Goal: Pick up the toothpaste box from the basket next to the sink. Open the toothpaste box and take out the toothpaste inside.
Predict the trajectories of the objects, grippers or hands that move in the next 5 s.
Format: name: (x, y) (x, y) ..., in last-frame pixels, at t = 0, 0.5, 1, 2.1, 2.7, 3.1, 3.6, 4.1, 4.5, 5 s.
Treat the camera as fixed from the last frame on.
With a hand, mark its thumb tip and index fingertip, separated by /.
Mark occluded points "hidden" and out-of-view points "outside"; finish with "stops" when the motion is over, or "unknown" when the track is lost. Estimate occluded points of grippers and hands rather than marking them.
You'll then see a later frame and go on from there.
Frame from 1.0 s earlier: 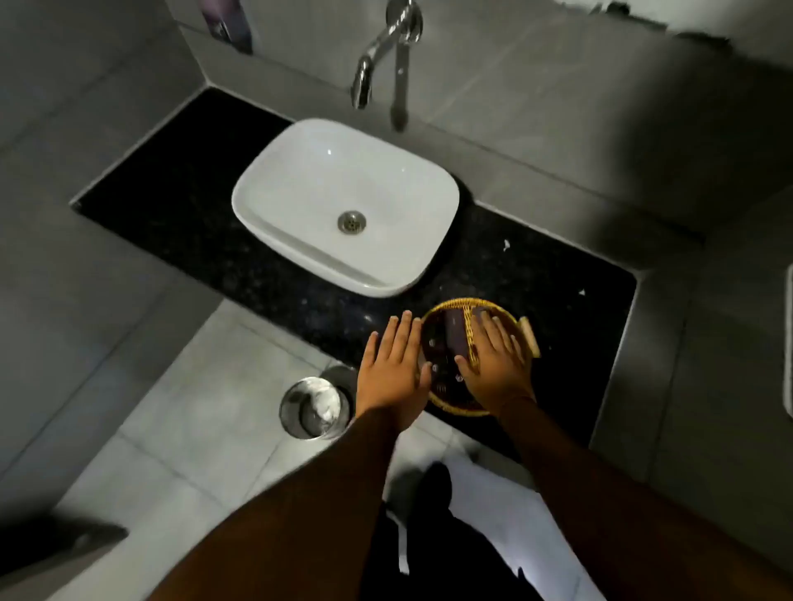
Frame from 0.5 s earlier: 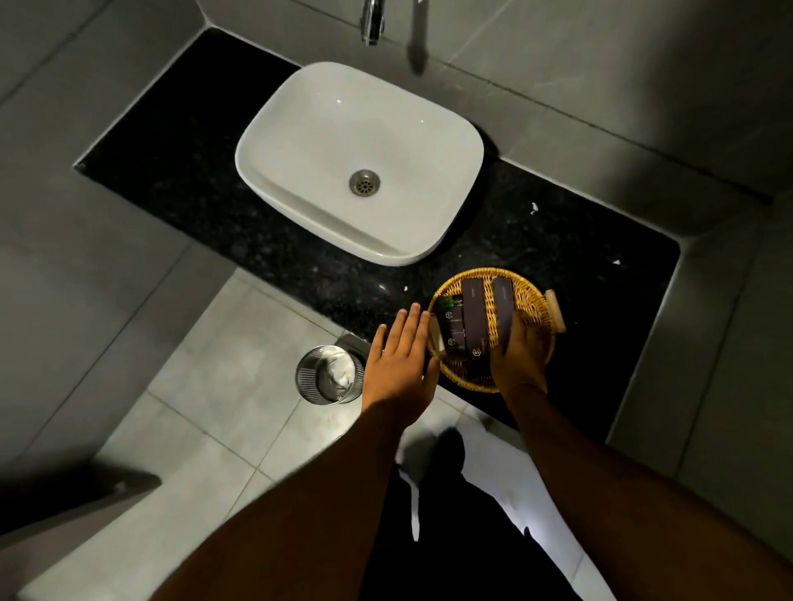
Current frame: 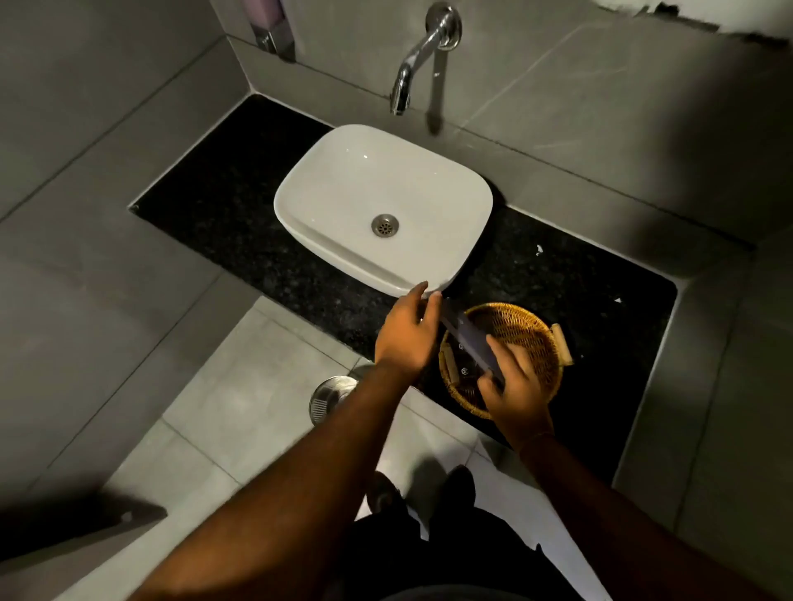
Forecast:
long dark cardboard box: (472, 342) (439, 344) (428, 354) (424, 362) (420, 356) (427, 356) (419, 351) (426, 344) (430, 353) (438, 336)
left hand: (438, 294)/(427, 285) (388, 323)/(394, 321) (391, 341)/(397, 327) (383, 348)/(383, 354) (400, 345)/(402, 348) (410, 357)/(418, 356) (409, 353)/(418, 306) (401, 390)/(404, 355) (405, 378)/(404, 359) (427, 342)/(417, 329)
right hand: (493, 377)/(497, 345) (451, 369)/(450, 333) (401, 359)/(411, 333) (398, 373)/(408, 338) (415, 363)/(413, 329) (437, 357)/(428, 323) (423, 346)/(423, 316) (455, 309)/(456, 297) (482, 325)/(467, 342) (464, 345)/(452, 354)

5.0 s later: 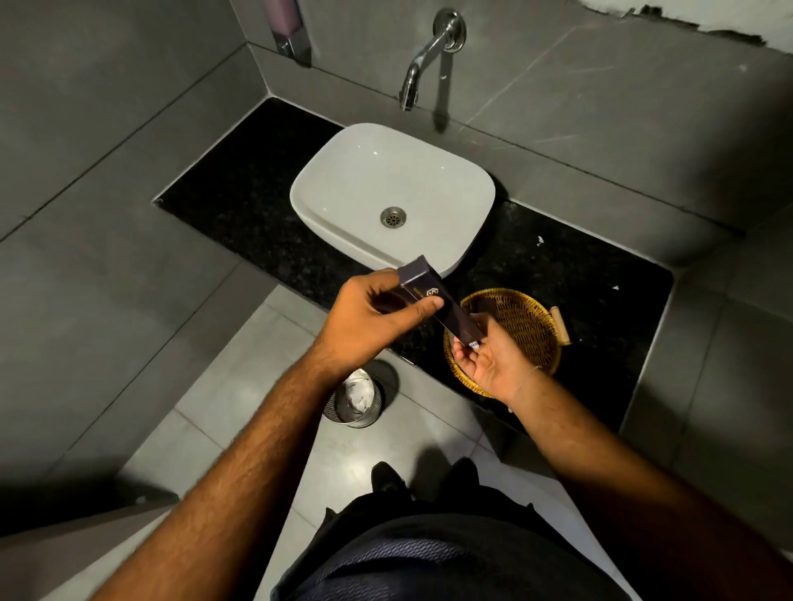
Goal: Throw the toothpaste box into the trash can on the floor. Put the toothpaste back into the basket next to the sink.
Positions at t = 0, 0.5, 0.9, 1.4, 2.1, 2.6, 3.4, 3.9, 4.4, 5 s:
long dark cardboard box: (442, 305) (429, 282) (406, 273) (354, 301) (319, 409) hidden hidden hidden hidden hidden
small red and blue toothpaste tube: hidden (477, 339) (495, 331) (497, 340) (399, 367) (381, 388) (433, 342) (515, 316) (547, 330) (544, 341)
white toothbrush: hidden hidden (478, 312) (470, 311) (376, 348) (360, 372) (413, 329) (460, 304) (492, 339) (513, 338)
left hand: (432, 302)/(423, 294) (412, 272)/(411, 266) (380, 265)/(366, 246) (320, 314)/(322, 314) (324, 427)/(320, 423) (327, 406)/(317, 409) (410, 332)/(421, 313) (452, 319)/(462, 315) (491, 333)/(492, 340) (507, 333)/(507, 332)
right hand: (467, 318)/(455, 327) (472, 317)/(462, 338) (487, 310)/(485, 333) (490, 318)/(485, 338) (390, 349)/(389, 360) (378, 369)/(376, 381) (425, 314)/(446, 335) (519, 311)/(516, 327) (544, 322)/(542, 328) (541, 345)/(534, 356)

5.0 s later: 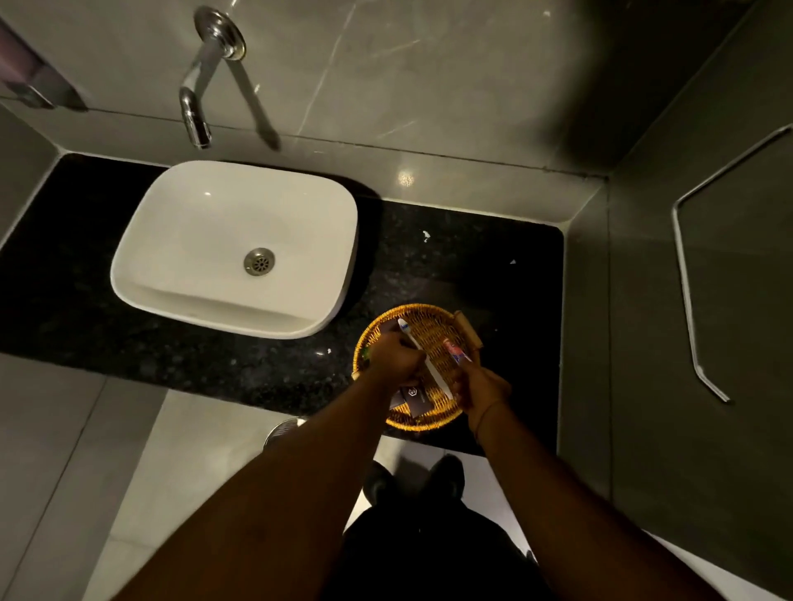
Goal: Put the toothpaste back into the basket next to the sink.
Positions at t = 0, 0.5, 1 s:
left hand: (417, 358)/(419, 354) (426, 355)/(425, 360) (439, 349)/(433, 361)

